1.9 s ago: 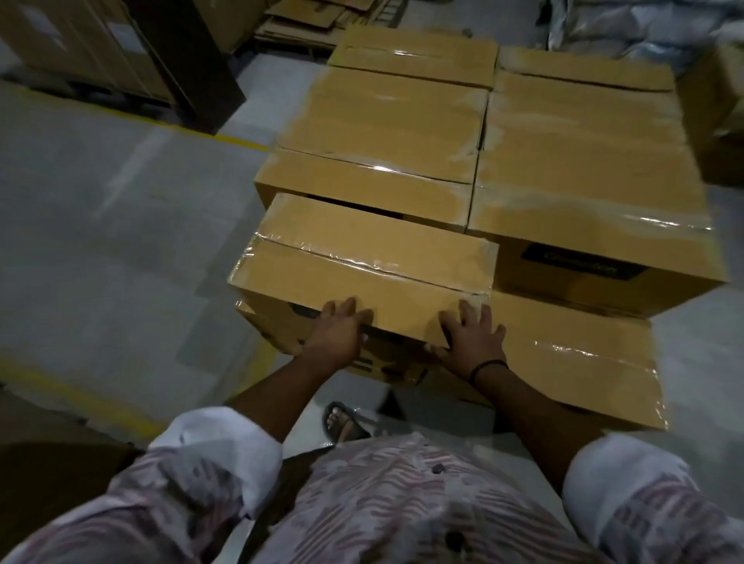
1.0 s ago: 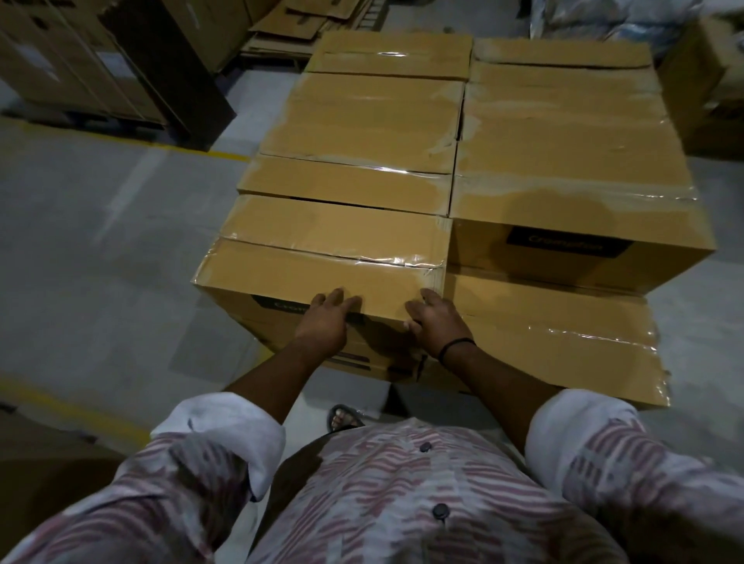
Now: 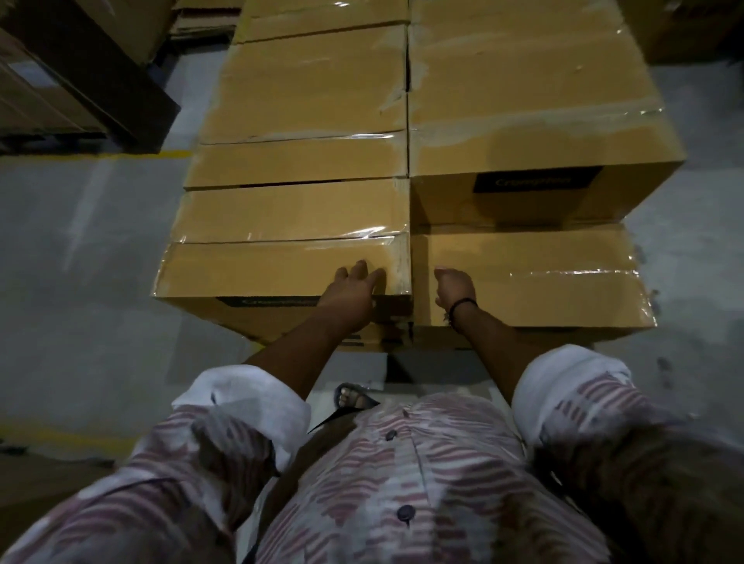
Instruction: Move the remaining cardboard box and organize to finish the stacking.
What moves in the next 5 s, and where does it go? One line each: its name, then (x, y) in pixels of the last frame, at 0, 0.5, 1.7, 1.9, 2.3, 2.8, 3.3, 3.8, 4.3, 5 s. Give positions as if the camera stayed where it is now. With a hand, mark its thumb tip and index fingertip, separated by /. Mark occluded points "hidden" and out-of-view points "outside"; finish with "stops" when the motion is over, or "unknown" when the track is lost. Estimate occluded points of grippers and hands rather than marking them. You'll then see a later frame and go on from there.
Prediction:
brown cardboard box with clear tape and black label: (288, 247) (294, 243) (274, 241) (266, 239) (246, 240) (244, 236) (251, 240) (247, 239) (265, 244) (290, 230)
left hand: (371, 305)/(380, 270) (382, 301)/(396, 264) (306, 275)/(301, 252) (230, 270)/(223, 249) (172, 286)/(162, 270) (170, 278)/(164, 265) (178, 286)/(174, 267) (286, 290)/(285, 251) (377, 296)/(363, 250) (429, 244)/(408, 203)
right hand: (436, 279)/(430, 284) (413, 281)/(403, 290) (314, 261)/(317, 233) (247, 263)/(248, 234) (183, 299)/(182, 263) (202, 293)/(186, 263) (207, 299)/(191, 266) (298, 299)/(306, 258) (373, 296)/(369, 265) (479, 268)/(482, 243)

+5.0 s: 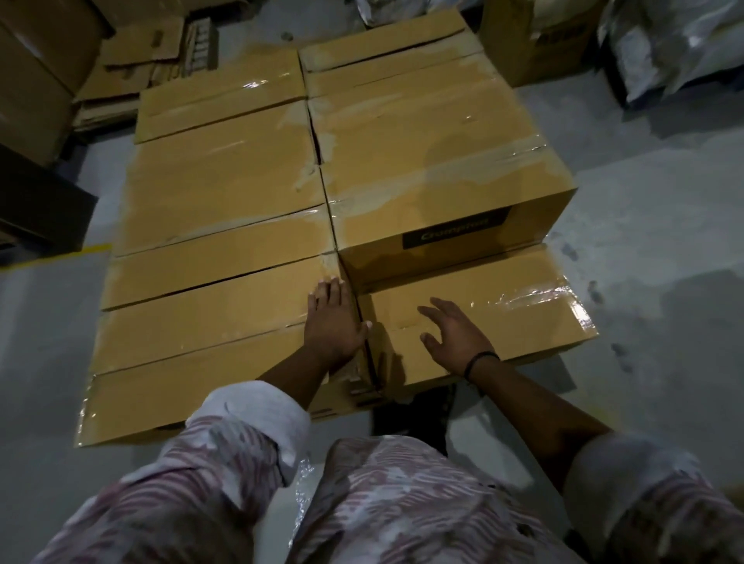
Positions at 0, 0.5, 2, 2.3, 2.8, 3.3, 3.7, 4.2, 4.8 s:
brown cardboard box with clear tape and black label: (221, 349) (229, 319) stops
left hand: (371, 318)/(341, 280) (494, 237)/(481, 206) (648, 82)/(608, 85) (599, 12)/(569, 15) outside outside outside outside outside/(262, 5)
right hand: (424, 332)/(421, 304) (516, 240)/(517, 213) (671, 80)/(658, 64) (620, 7)/outside outside outside outside outside outside

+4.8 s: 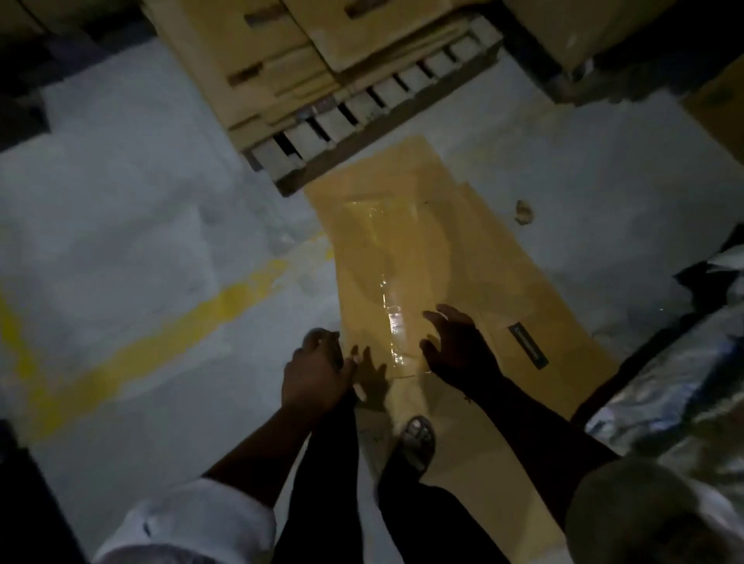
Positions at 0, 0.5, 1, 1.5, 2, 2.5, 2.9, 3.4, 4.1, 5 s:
brown cardboard box with yellowish tape: (387, 288) (387, 290) (385, 304) (267, 406) outside hidden hidden hidden hidden hidden
left hand: (359, 361)/(340, 341) (367, 297)/(354, 283) (350, 306)/(342, 291) (167, 532)/(88, 482) unknown
right hand: (422, 342)/(427, 314) (405, 292)/(418, 273) (396, 290)/(411, 267) (208, 513)/(229, 395) unknown

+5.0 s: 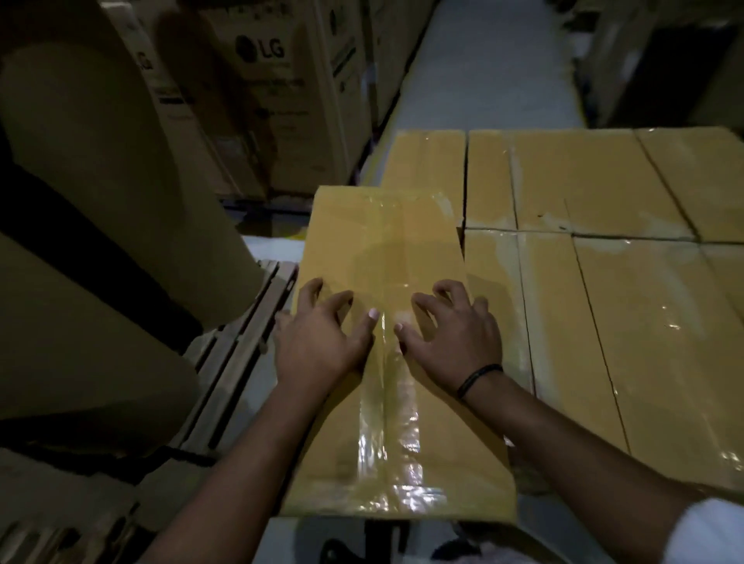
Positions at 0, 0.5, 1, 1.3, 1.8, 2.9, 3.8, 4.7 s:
brown cardboard box with yellowish tape: (387, 331) (391, 348) (397, 321) (402, 316) (403, 316) (397, 328) stops
left hand: (371, 310)/(347, 295) (365, 336)/(351, 318) (378, 309)/(365, 296) (390, 305)/(376, 293) (396, 345)/(385, 314) (323, 434)/(346, 406) (324, 414)/(341, 409) (385, 444)/(407, 414)
right hand: (404, 324)/(420, 299) (387, 347)/(410, 330) (401, 313)/(421, 301) (412, 310)/(427, 301) (408, 347)/(422, 326) (451, 461)/(438, 427) (462, 438)/(454, 424) (462, 443)/(456, 428)

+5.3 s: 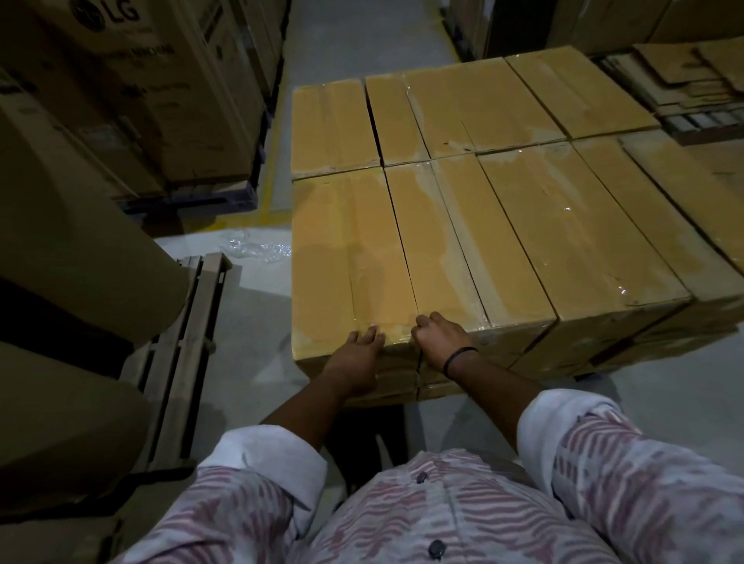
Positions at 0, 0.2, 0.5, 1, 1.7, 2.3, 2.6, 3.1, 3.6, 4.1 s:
left hand: (370, 376)/(382, 331) (371, 379)/(382, 331) (369, 374)/(383, 329) (381, 388)/(383, 333) (434, 388)/(425, 333) (439, 460)/(425, 404) (453, 532)/(433, 468) (558, 494)/(542, 446) (621, 356)/(612, 343) (598, 321)/(598, 308)
right hand: (429, 335)/(421, 331) (429, 335)/(421, 332) (429, 335)/(422, 332) (453, 350)/(432, 331) (535, 362)/(540, 310) (536, 412)/(538, 367) (551, 470)/(547, 416) (652, 446)/(651, 395) outside/(720, 306) (716, 323)/(695, 295)

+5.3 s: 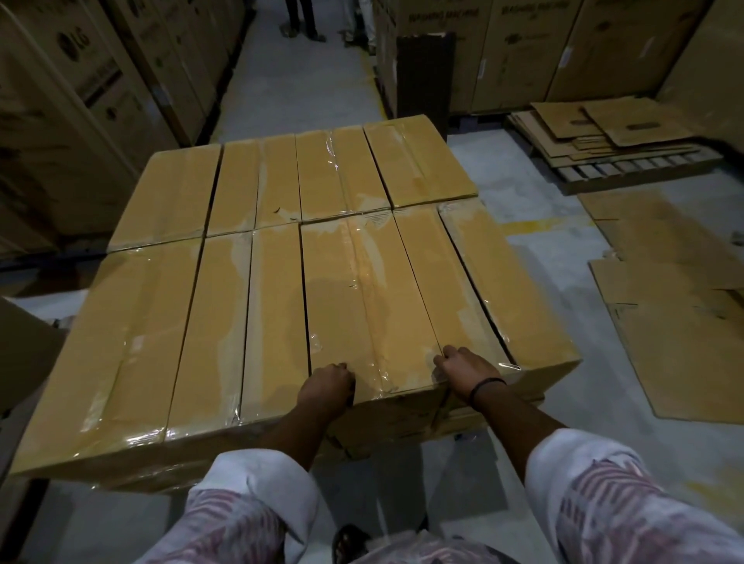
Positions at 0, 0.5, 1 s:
left hand: (346, 394)/(348, 384) (435, 390)/(432, 371) (460, 379)/(452, 356)
right hand: (450, 368)/(440, 358) (476, 366)/(471, 354) (512, 371)/(500, 353)

